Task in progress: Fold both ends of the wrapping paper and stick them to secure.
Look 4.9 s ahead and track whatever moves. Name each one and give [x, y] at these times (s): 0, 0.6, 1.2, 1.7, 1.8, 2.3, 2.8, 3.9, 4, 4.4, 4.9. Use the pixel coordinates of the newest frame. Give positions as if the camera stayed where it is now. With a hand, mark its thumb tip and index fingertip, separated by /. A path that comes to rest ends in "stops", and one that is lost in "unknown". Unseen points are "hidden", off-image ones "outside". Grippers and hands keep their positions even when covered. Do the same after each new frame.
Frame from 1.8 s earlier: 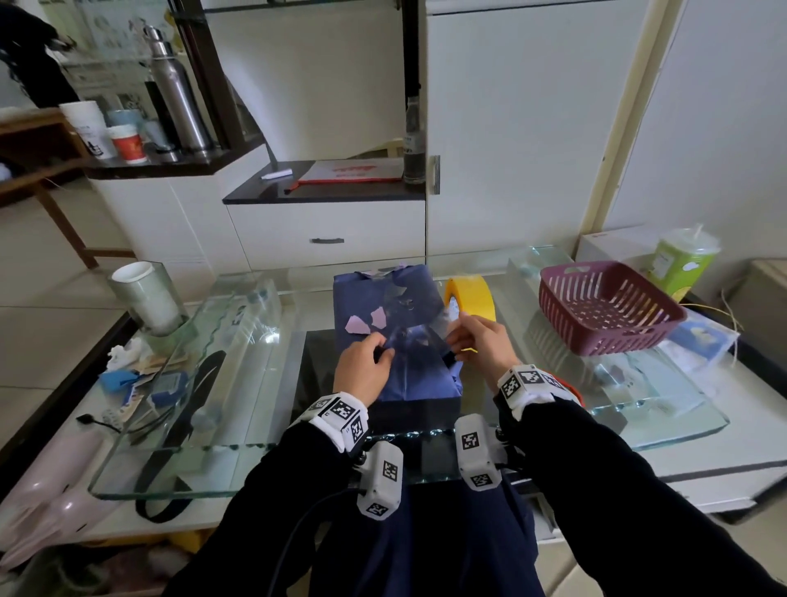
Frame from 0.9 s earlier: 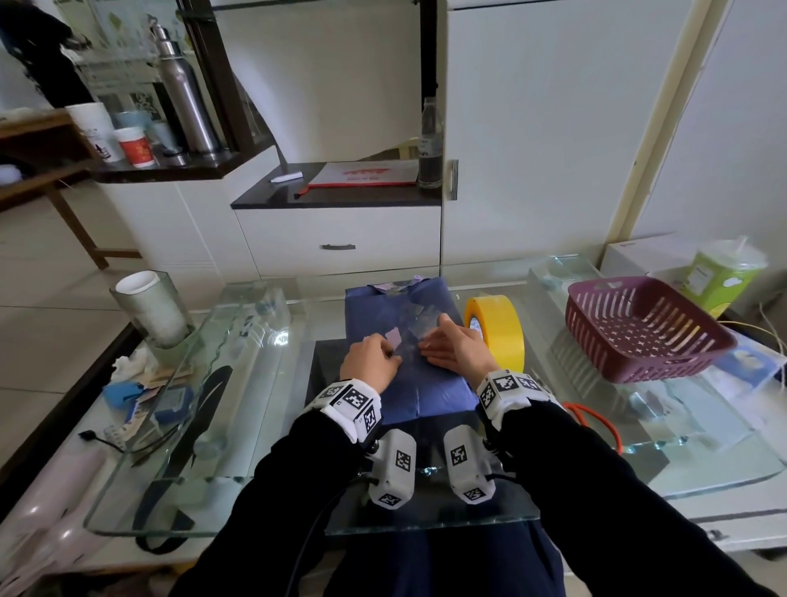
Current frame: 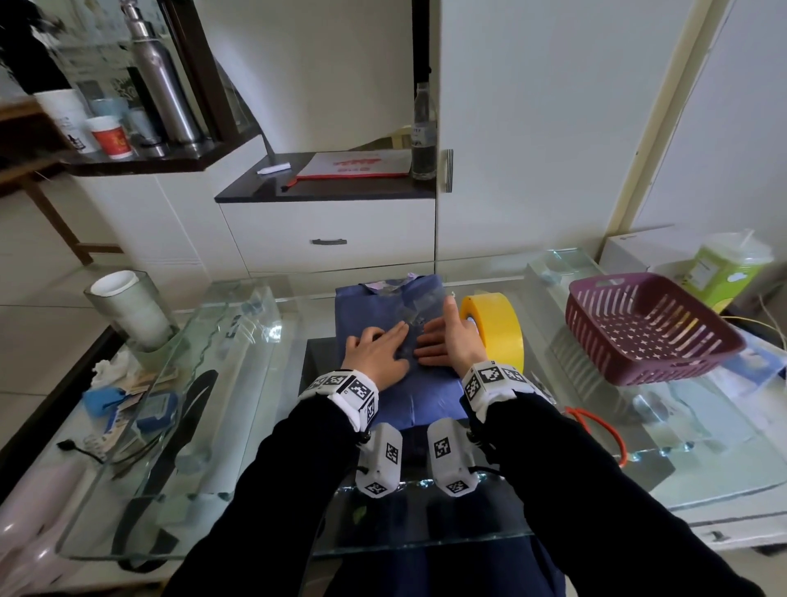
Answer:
yellow tape roll: [493, 329] [493, 329] [493, 329] [493, 329] [493, 329] [493, 329] [493, 329] [493, 329] [493, 329] [786, 248] [677, 273]
piece of clear tape: [416, 321] [426, 300] [429, 305] [436, 299] [439, 296] [497, 297] [519, 296] [637, 259] stops
left hand: [400, 357]/[405, 321] [416, 341]/[421, 303] [412, 340]/[414, 300] [418, 331]/[418, 289] [419, 327]/[417, 282] [459, 324]/[462, 284] [467, 325]/[468, 291] [516, 301]/[528, 292] [535, 287]/[549, 281] [624, 265]/[604, 277] [593, 289]/[574, 283]
right hand: [447, 297]/[420, 332] [446, 269]/[436, 292] [438, 291]/[444, 296] [440, 305]/[441, 303] [443, 304]/[443, 303] [486, 313]/[483, 309] [495, 326]/[481, 310] [579, 279]/[567, 262] [615, 267]/[598, 256] [648, 271]/[659, 255] [599, 291]/[598, 295]

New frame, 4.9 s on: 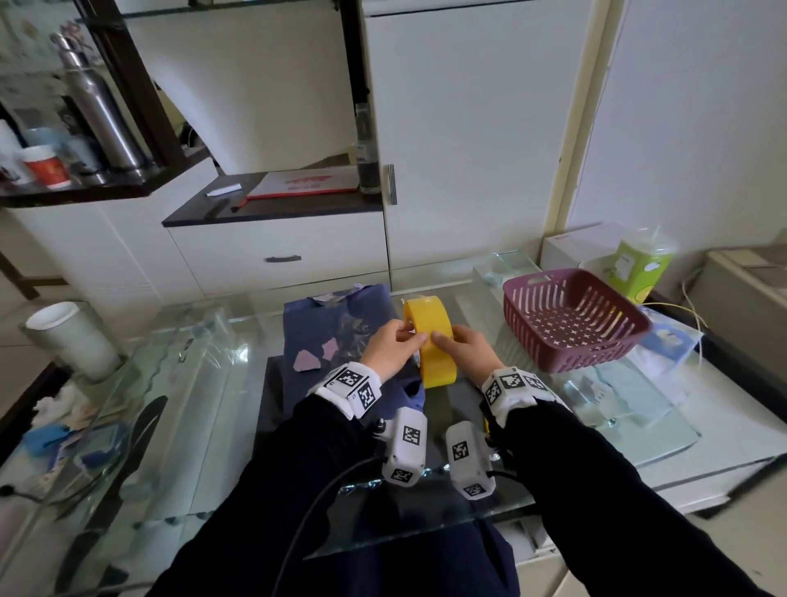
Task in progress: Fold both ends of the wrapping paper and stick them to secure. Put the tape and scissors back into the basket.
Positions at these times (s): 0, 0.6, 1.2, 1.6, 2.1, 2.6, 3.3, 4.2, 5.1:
yellow tape roll: [429, 341] [430, 386] [473, 398] [482, 405] [524, 398] [538, 318] [439, 347] stops
scissors with red and yellow handles: [425, 471] [425, 471] [425, 471] [425, 471] [425, 471] [425, 471] [476, 375] [306, 453] [239, 415]
left hand: [426, 334]/[414, 328] [425, 366]/[411, 356] [448, 392]/[445, 371] [450, 412]/[449, 401] [453, 411]/[465, 386] [451, 372]/[454, 353] [458, 397]/[453, 396] [306, 445]/[304, 438] [238, 417]/[252, 386]
right hand: [432, 334]/[438, 335] [429, 367]/[431, 366] [466, 379]/[470, 359] [469, 392]/[483, 359] [509, 403]/[496, 390] [505, 317]/[494, 310] [478, 369]/[493, 360] [369, 402]/[349, 391] [297, 398]/[289, 390]

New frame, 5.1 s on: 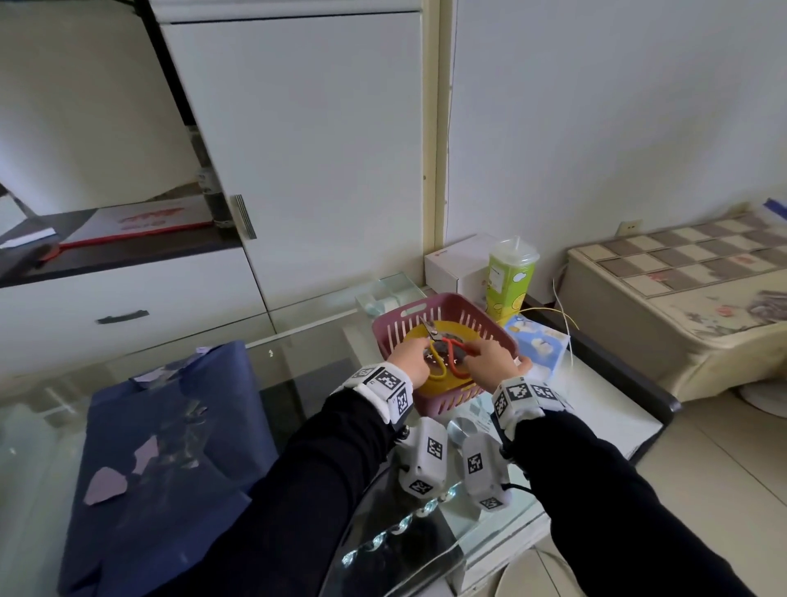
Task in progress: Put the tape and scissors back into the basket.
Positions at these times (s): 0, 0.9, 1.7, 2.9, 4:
box wrapped in blue paper: [170, 463] [170, 463] [170, 463] [425, 339] [481, 344]
scissors with red and yellow handles: [444, 352] outside stops
left hand: [418, 358]/[425, 338] [400, 335]/[416, 327] [363, 349]/[343, 380] [387, 316]/[379, 348] [442, 329]/[448, 343]
right hand: [468, 355]/[456, 348] [444, 330]/[431, 323] [392, 357]/[402, 328] [430, 340]/[431, 310] [497, 335]/[497, 327]

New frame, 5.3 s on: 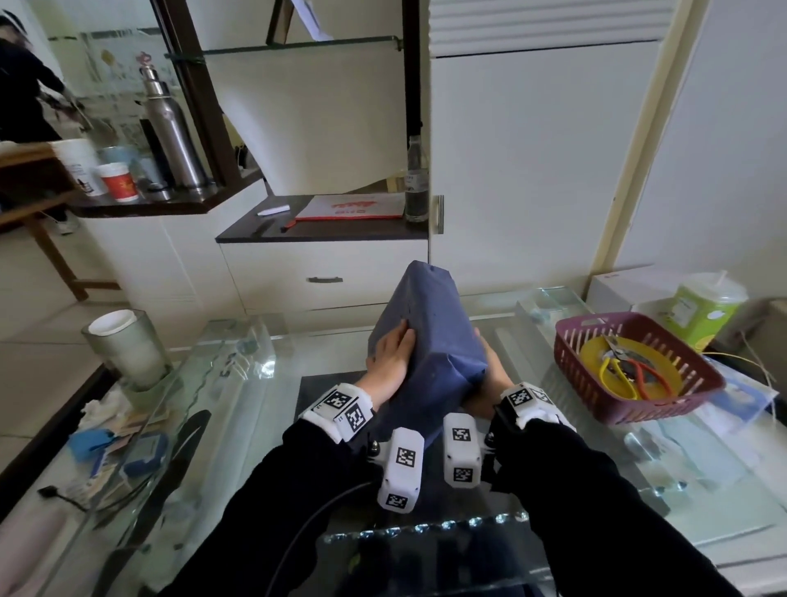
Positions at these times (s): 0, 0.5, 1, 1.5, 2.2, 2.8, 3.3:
box wrapped in blue paper: [428, 347] [485, 365] [450, 383] [406, 384] [91, 391] stops
maroon plastic basket: [635, 368] [635, 368] [635, 368] [635, 368] [635, 368] [327, 220] [296, 236]
left hand: [410, 328]/[407, 317] [469, 371]/[438, 350] [432, 384]/[401, 387] [383, 385]/[343, 376] [304, 270]/[285, 271] [289, 258]/[266, 251] [246, 274]/[235, 269]
right hand: [462, 335]/[439, 340] [513, 339]/[513, 363] [479, 377]/[490, 376] [440, 375]/[460, 374] [377, 255]/[374, 239] [341, 227]/[367, 204] [309, 255]/[332, 235]

